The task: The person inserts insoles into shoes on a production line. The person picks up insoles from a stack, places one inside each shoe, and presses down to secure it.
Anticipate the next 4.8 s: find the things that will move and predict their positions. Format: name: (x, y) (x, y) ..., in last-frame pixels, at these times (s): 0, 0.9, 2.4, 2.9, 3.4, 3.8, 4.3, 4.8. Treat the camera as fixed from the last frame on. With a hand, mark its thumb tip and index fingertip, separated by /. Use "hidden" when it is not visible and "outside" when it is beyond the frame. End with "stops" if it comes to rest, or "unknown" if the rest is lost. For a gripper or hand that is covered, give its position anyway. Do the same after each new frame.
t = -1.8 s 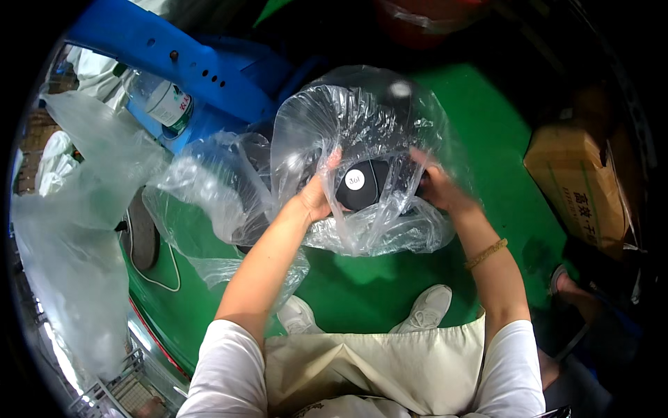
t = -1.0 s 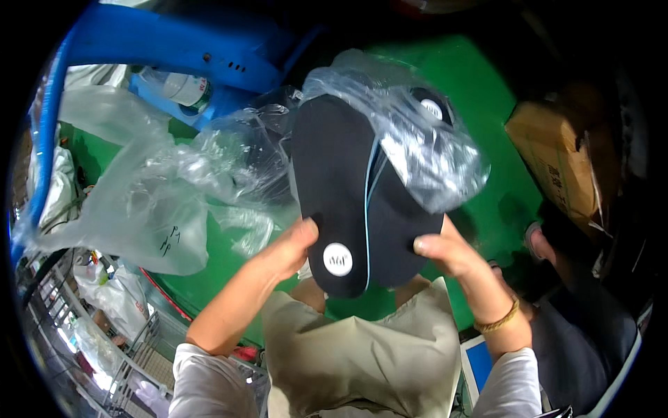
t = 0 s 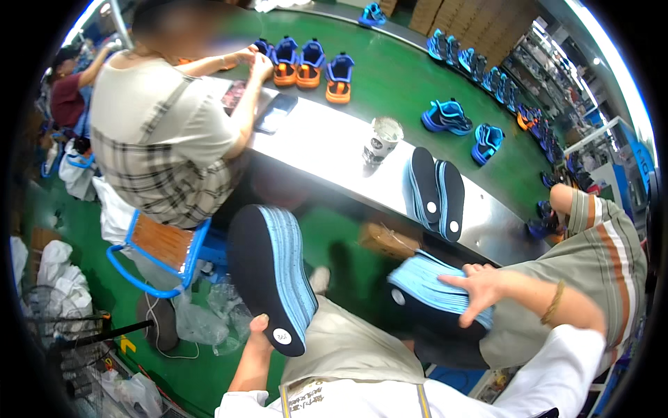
stack of black and blue insoles: (271, 277) (260, 193) (431, 185) (437, 195) (450, 196) (464, 185) (469, 188) (469, 188)
stack of black and blue insoles: (438, 298) (476, 249) (448, 210) (464, 219) (480, 219) (497, 207) (499, 214) (487, 211)
left hand: (268, 311)/(292, 275) (327, 164)/(342, 168) (454, 194)/(441, 198) (425, 158)/(441, 170) (436, 158)/(448, 168) (453, 150)/(438, 156) (484, 158)/(477, 141) (494, 146)/(490, 142)
right hand: (466, 325)/(442, 279) (494, 199)/(458, 219) (492, 185)/(468, 180) (491, 188)/(466, 189) (507, 179)/(488, 178) (501, 179)/(509, 159) (519, 186)/(525, 171) (516, 186)/(519, 173)

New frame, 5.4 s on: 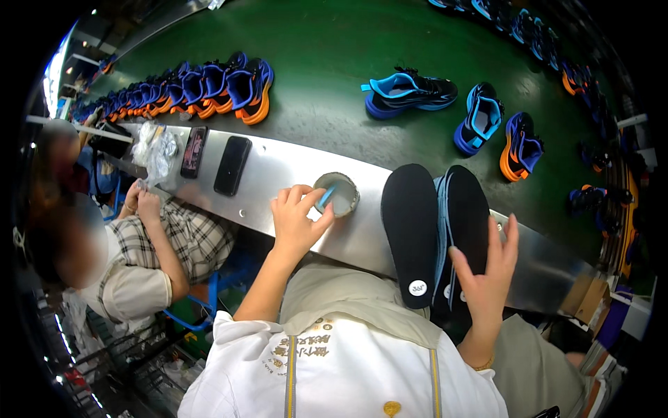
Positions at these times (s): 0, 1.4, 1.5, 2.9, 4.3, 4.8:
stack of black and blue insoles: (462, 235) (481, 250) stops
small blue strip: (327, 196) (342, 201) (342, 201) hidden hidden hidden
black and light blue sneaker: (409, 94) (421, 89) (425, 88) hidden hidden hidden
left hand: (322, 205)/(323, 195) (413, 49)/(416, 56) (416, 52)/(421, 60) (265, 335)/(268, 329) (288, 322)/(288, 319) (270, 296)/(271, 293)
right hand: (459, 251)/(495, 218) (413, 273)/(448, 257) (414, 272)/(448, 257) (297, 334)/(295, 327) (302, 316)/(304, 308) (277, 296)/(289, 279)

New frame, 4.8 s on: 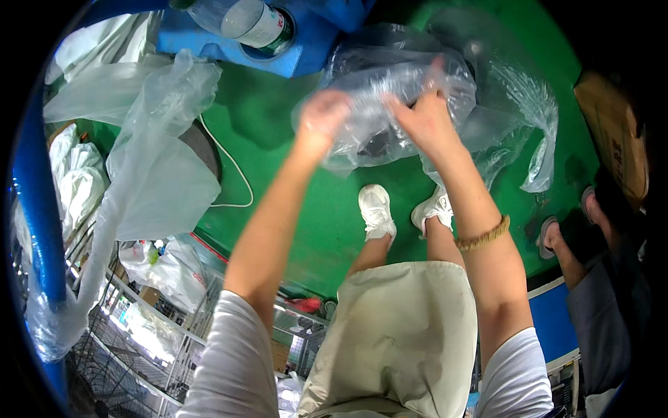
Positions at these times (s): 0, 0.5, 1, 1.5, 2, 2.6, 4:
clear plastic bag with insoles: (384, 99) (387, 109) (376, 109) (376, 107) (386, 132) (386, 132) hidden
left hand: (350, 104)/(351, 92) (333, 43)/(334, 49) (351, 115)/(342, 95) (359, 117)/(333, 86) (286, 218)/(296, 216) unknown
right hand: (384, 103)/(430, 66) (407, 147)/(429, 107) (389, 154)/(387, 149) (391, 115)/(373, 103) (384, 317)/(381, 251) unknown

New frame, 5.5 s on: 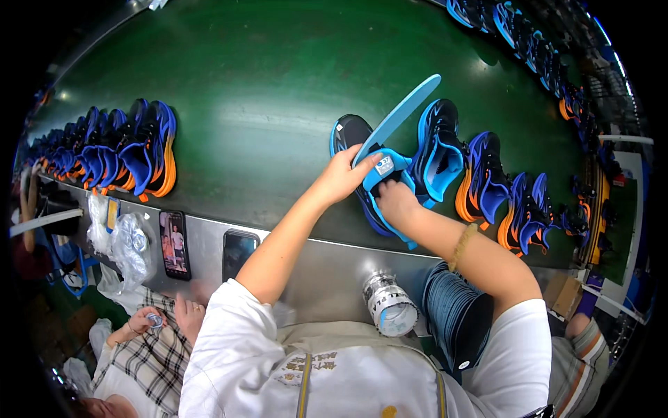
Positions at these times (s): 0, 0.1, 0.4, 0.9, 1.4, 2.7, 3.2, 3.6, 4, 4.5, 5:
black and light blue sneaker: (371, 178) (371, 179) (363, 176) (355, 172) (356, 182) (359, 189) (338, 182) (318, 169) stops
black and light blue sneaker: (437, 152) (437, 152) (437, 152) (437, 152) (437, 152) (437, 152) (437, 152) (437, 152) (411, 167) (409, 177) (404, 175)
black and blue insole: (382, 191) (382, 192) (377, 195) (375, 211) stops
black and blue insole: (397, 118) (398, 119) (389, 116) (409, 159) (468, 228) (535, 263) (496, 269) (496, 254) (452, 222) (426, 199) (411, 183)
left hand: (379, 157)/(377, 157) (380, 158)/(377, 156) (374, 157)/(367, 150) (364, 187)/(359, 163) (382, 197)/(375, 172) (362, 205)/(355, 188) (325, 153)/(321, 143) (409, 152)/(440, 124) (424, 130)/(414, 130) (424, 149)/(418, 149) (419, 152)/(414, 154)
right hand: (383, 206)/(383, 202) (382, 202)/(382, 198) (384, 240)/(404, 232) (395, 252)/(398, 237) (492, 255)/(505, 227) (536, 283)/(524, 277) (500, 300)/(486, 290) (503, 260)/(493, 257) (457, 215)/(449, 224) (423, 209)/(434, 199) (414, 198)/(414, 196)

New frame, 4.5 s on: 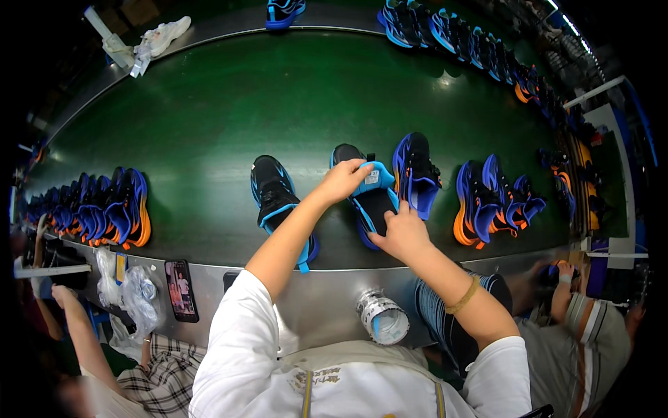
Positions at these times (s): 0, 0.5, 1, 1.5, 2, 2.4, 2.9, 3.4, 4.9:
black and light blue sneaker: (366, 196) (363, 195) (360, 196) (355, 193) (348, 192) (349, 196) (353, 195) (356, 198) (343, 193)
black, purple and orange sneaker: (416, 176) (416, 176) (416, 176) (416, 176) (416, 176) (416, 176) (416, 176) (416, 176) (415, 203)
black and blue insole: (380, 212) (370, 202) (365, 205) (368, 215) (367, 216) (366, 216) (359, 205) stops
left hand: (372, 168)/(369, 169) (368, 172)/(366, 174) (362, 172)/(361, 173) (358, 200)/(357, 197) (354, 223)/(350, 218) (344, 215)/(344, 210) (354, 215)/(363, 199) (340, 177)/(336, 176) (418, 175)/(411, 199)
right hand: (381, 222)/(390, 211) (376, 215)/(377, 213) (380, 226)/(379, 221) (387, 256)/(388, 248) (391, 255)/(390, 247) (385, 252)/(387, 248) (395, 270)/(394, 261) (434, 274)/(433, 260) (422, 220)/(424, 217)

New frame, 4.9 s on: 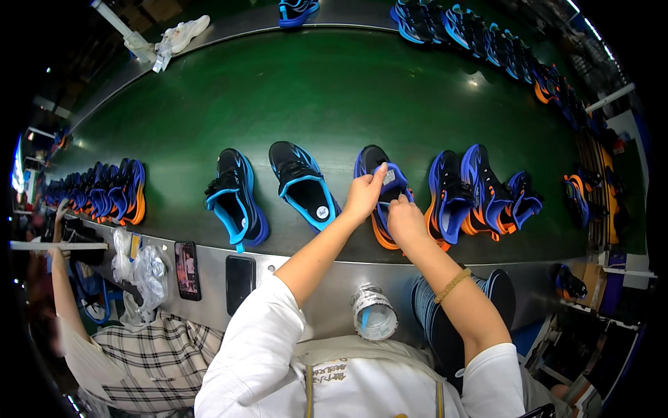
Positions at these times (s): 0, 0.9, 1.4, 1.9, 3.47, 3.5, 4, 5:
black, purple and orange sneaker: (382, 195) (380, 196) (382, 199) (371, 196) (369, 201) stops
black, purple and orange sneaker: (447, 199) (447, 199) (447, 199) (447, 199) (421, 201) stops
black and blue insole: (390, 201) (388, 200) (389, 203) (382, 220) (382, 220) (382, 220) (382, 220) hidden
black and blue insole: hidden hidden hidden hidden (458, 236) (449, 230) (430, 216) (419, 208)
left hand: (384, 167)/(380, 192) (382, 169)/(382, 182) (381, 171)/(378, 174) (379, 196)/(373, 176) (438, 178)/(414, 178) (437, 177)/(412, 179) (436, 175)/(418, 183) (431, 175)/(414, 160)
right hand: (391, 213)/(393, 210) (387, 216)/(389, 215) (389, 222)/(393, 219) (398, 251)/(399, 244) (461, 232)/(463, 236) (452, 228)/(454, 232) (431, 233)/(436, 229) (419, 220)/(420, 217)

